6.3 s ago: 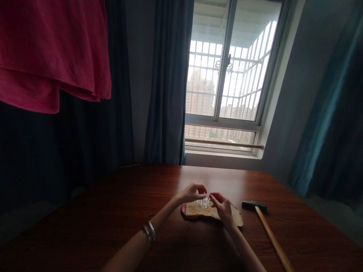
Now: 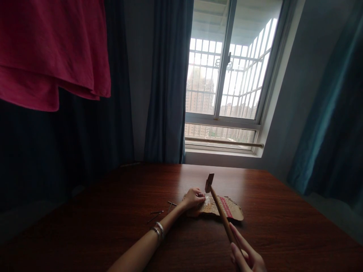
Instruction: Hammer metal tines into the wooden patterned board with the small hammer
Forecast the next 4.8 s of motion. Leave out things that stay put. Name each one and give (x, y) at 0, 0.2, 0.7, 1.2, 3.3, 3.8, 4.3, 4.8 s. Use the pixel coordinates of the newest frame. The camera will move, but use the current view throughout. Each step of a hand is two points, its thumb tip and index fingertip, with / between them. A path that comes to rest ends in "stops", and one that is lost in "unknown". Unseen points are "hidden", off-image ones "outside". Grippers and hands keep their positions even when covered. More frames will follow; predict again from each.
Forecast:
small wooden-handled hammer: (221, 212) (221, 212) (221, 210) (220, 213) hidden hidden (266, 218) (266, 218)
left hand: (205, 198)/(204, 200) (205, 198)/(203, 201) (205, 199)/(203, 201) (205, 199)/(204, 201) (196, 198)/(203, 197) (197, 197)/(202, 198) (195, 197)/(202, 195) (176, 191)/(176, 190)

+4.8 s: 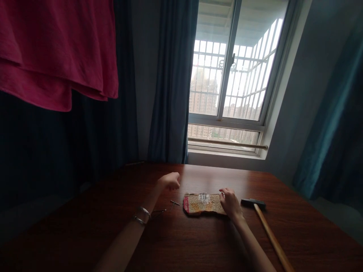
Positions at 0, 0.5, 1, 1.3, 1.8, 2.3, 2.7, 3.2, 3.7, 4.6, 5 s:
thin metal tine: hidden (175, 204) (192, 185) (206, 186) (210, 190) (220, 188) (217, 191) (212, 195) (210, 197) stops
left hand: (179, 190)/(178, 190) (172, 210)/(174, 206) (189, 192)/(189, 192) (205, 189)/(205, 190) (210, 192)/(209, 193) (202, 188)/(202, 180) (196, 209)/(199, 192) (198, 216)/(202, 195) (198, 216)/(202, 195) (208, 200)/(208, 198) (209, 199)/(209, 198)
right hand: (223, 194)/(219, 191) (226, 196)/(223, 196) (224, 193)/(221, 190) (215, 193)/(210, 189) (214, 192)/(211, 192) (222, 188)/(220, 189) (218, 190)/(217, 191) (214, 193)/(211, 193) (213, 195)/(209, 195) stops

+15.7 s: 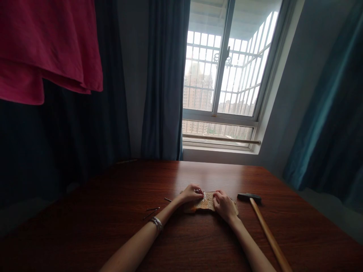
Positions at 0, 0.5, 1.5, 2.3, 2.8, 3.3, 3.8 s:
thin metal tine: (168, 199) (168, 199) (170, 199) (192, 189) (209, 192) (213, 189) (209, 190)
left hand: (203, 196)/(203, 196) (198, 189)/(199, 184) (171, 198)/(172, 194) (192, 192)/(191, 192) (210, 195)/(209, 195) (203, 181)/(205, 182) (196, 188)/(198, 180)
right hand: (217, 198)/(214, 197) (215, 201)/(214, 197) (217, 200)/(215, 198) (215, 197)/(211, 197) (210, 196)/(207, 196) (212, 193)/(211, 191) (210, 189)/(208, 189)

